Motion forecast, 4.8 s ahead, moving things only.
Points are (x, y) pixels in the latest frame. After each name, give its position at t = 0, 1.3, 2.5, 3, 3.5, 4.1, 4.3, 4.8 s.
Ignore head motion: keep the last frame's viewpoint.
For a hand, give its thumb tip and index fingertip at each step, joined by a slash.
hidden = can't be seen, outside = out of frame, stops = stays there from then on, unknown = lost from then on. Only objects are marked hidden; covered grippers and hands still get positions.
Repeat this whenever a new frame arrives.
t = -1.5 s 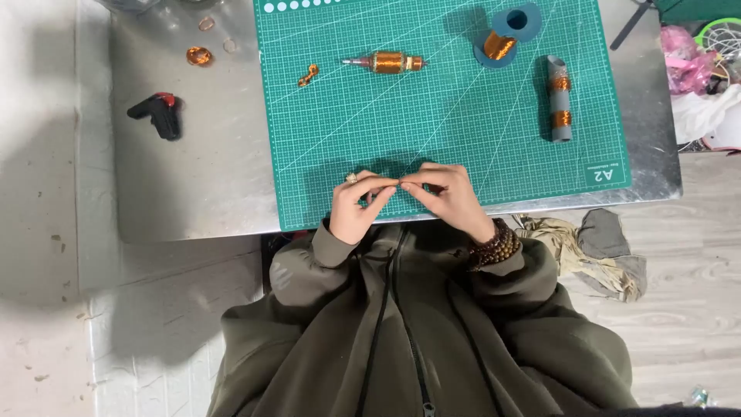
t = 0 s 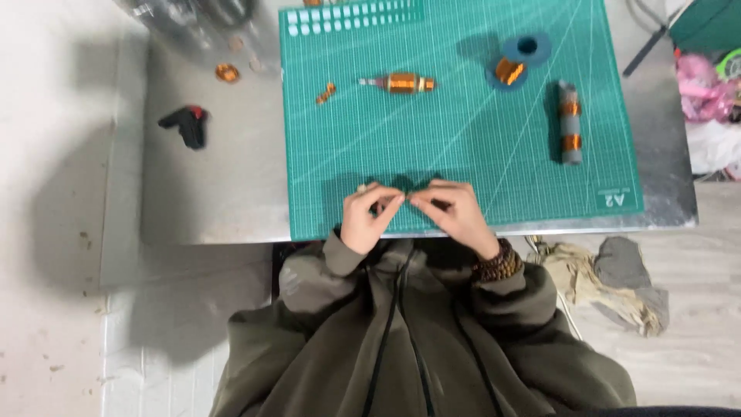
short thin copper wire: (406, 196) (390, 192) (407, 190) (411, 187) (408, 192) (399, 190) (395, 188) (424, 179)
left hand: (398, 196)/(401, 197) (364, 185)/(371, 184) (369, 187)/(372, 202) (394, 193)/(391, 202) (396, 196)/(400, 190) (380, 189)/(387, 188) (371, 184)/(376, 182) (396, 82)/(371, 58)
right hand: (414, 200)/(408, 202) (415, 199)/(410, 201) (421, 190)/(417, 192) (424, 185)/(423, 186) (420, 190)/(413, 189) (416, 195)/(409, 197) (418, 191)/(413, 195) (437, 182)/(431, 178)

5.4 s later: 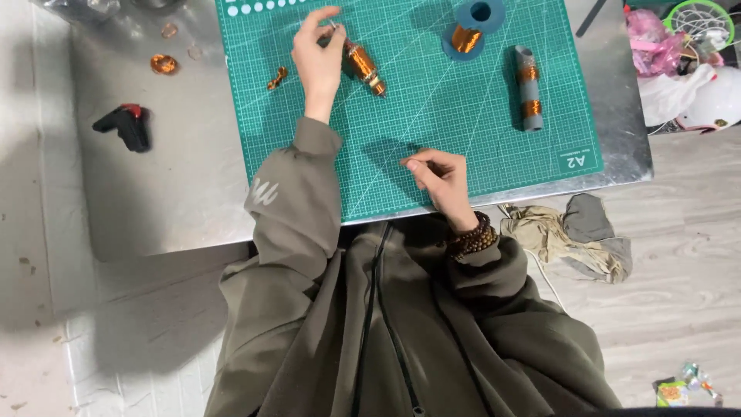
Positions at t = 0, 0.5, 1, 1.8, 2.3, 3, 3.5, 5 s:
copper-wound motor armature: (360, 63) (380, 105) (389, 114) (383, 112) stops
short thin copper wire: (396, 161) (433, 118) (410, 88) (402, 86) (399, 88) (402, 92) (396, 93) (389, 86)
left hand: (339, 25)/(339, 12) (386, 84)/(385, 62) (398, 107)/(390, 73) (393, 102)/(386, 76) (392, 104)/(381, 75) (391, 105)/(385, 83) (388, 101)/(384, 85) (385, 102)/(384, 86)
right hand: (409, 163)/(402, 162) (445, 122)/(439, 124) (419, 91)/(415, 87) (413, 91)/(409, 87) (408, 90)/(405, 88) (413, 96)/(408, 91) (407, 108)/(405, 95) (392, 88)/(390, 86)

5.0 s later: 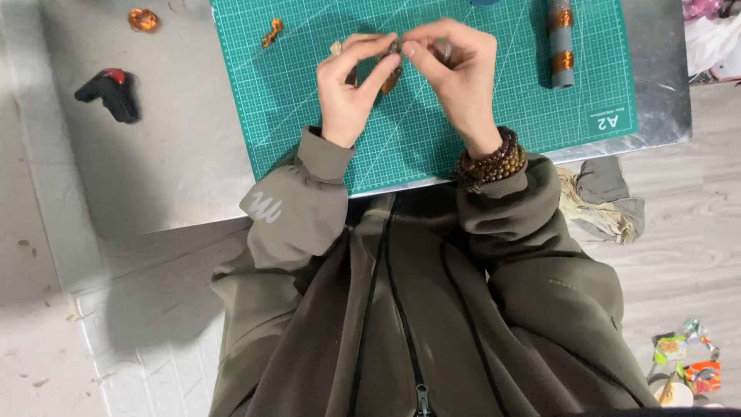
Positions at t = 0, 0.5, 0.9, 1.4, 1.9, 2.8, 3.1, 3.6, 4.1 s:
short thin copper wire: (401, 42) (400, 47) (403, 46) (399, 47) (399, 46) (395, 51) (395, 53) (391, 54) (387, 57)
left hand: (395, 61)/(393, 41) (394, 58)/(395, 38) (395, 60)/(399, 48) (397, 62)/(398, 51) (399, 63)/(399, 32) (394, 64)/(393, 58) (387, 57)/(387, 59) (380, 56)/(382, 59) (377, 62)/(379, 65)
right hand: (403, 44)/(401, 41) (402, 46)/(406, 53) (407, 42)/(408, 48) (404, 40)/(405, 45) (402, 42)/(406, 44) (397, 42)/(403, 45) (398, 59)/(397, 54) (394, 63)/(395, 57) (391, 67)/(392, 61)

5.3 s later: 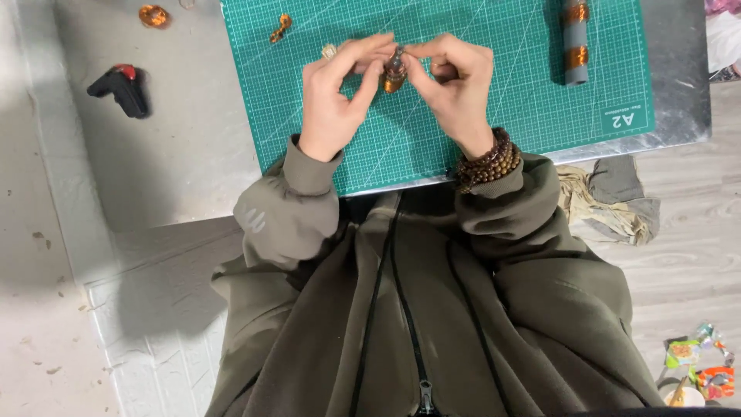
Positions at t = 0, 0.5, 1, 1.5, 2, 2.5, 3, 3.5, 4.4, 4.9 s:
left hand: (382, 62)/(391, 36) (384, 59)/(388, 52) (380, 55)/(390, 62) (397, 38)/(389, 46) (389, 43)/(386, 48) (383, 54)/(383, 59) (375, 60)/(383, 33) (382, 53)/(390, 51) (376, 56)/(379, 53) (379, 60)/(380, 56)
right hand: (402, 55)/(406, 58) (399, 53)/(401, 54) (395, 51)/(399, 55) (389, 66)/(394, 58) (390, 58)/(396, 60) (392, 61)/(396, 60) (398, 58)/(404, 59) (394, 60)/(399, 59) (388, 60)/(391, 53) (388, 60)/(392, 58)

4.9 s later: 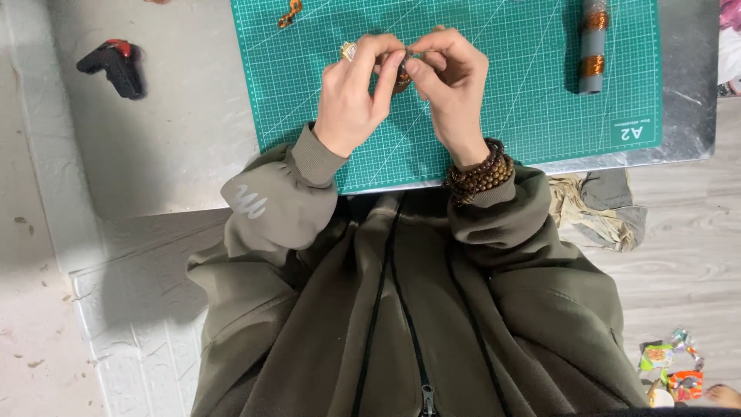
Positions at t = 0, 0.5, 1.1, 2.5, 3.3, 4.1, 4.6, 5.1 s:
left hand: (398, 57)/(399, 53) (396, 61)/(397, 56) (392, 60)/(397, 56) (395, 62)/(394, 55) (400, 65)/(398, 60) (406, 76)/(412, 62) (409, 54)/(397, 59) (413, 53)/(406, 62)
right hand: (407, 58)/(412, 56) (417, 55)/(410, 54) (420, 43)/(412, 52) (418, 61)/(409, 57) (420, 70)/(411, 57) (423, 76)/(411, 63) (419, 67)/(413, 61) (404, 67)/(410, 62)

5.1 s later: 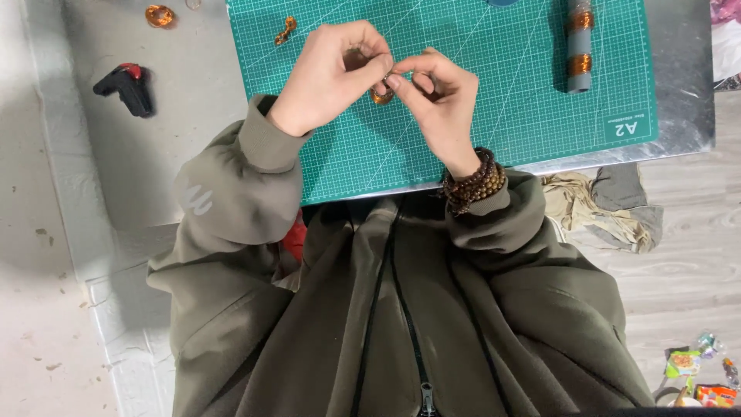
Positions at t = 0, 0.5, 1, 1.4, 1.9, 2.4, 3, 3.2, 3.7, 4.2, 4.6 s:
copper-wound motor armature: (382, 91) (381, 89) (383, 90) (386, 93) (386, 92) (377, 81) (370, 82) (374, 89) (371, 91) (367, 133) (384, 147)
short thin copper wire: hidden (390, 70) (393, 71) (391, 72) (389, 73) (384, 70) (379, 67) (382, 68) (380, 77) (403, 124) (422, 139)
left hand: (395, 63)/(389, 71) (383, 70)/(391, 63) (385, 75)/(388, 66) (390, 78)/(387, 71) (382, 75)/(383, 74) (369, 70)/(367, 81) (380, 82)/(372, 59) (375, 78)/(375, 63) (368, 86)/(380, 68) (393, 123)/(404, 132) (415, 140)/(418, 140)
right hand: (389, 76)/(394, 71) (390, 78)/(393, 72) (394, 74)/(394, 69) (393, 80)/(394, 73) (392, 71)/(392, 71) (383, 71)/(384, 74) (384, 66)/(385, 70) (388, 62)/(390, 66) (393, 89)/(389, 85) (443, 141)/(427, 124) (434, 153)/(431, 142)

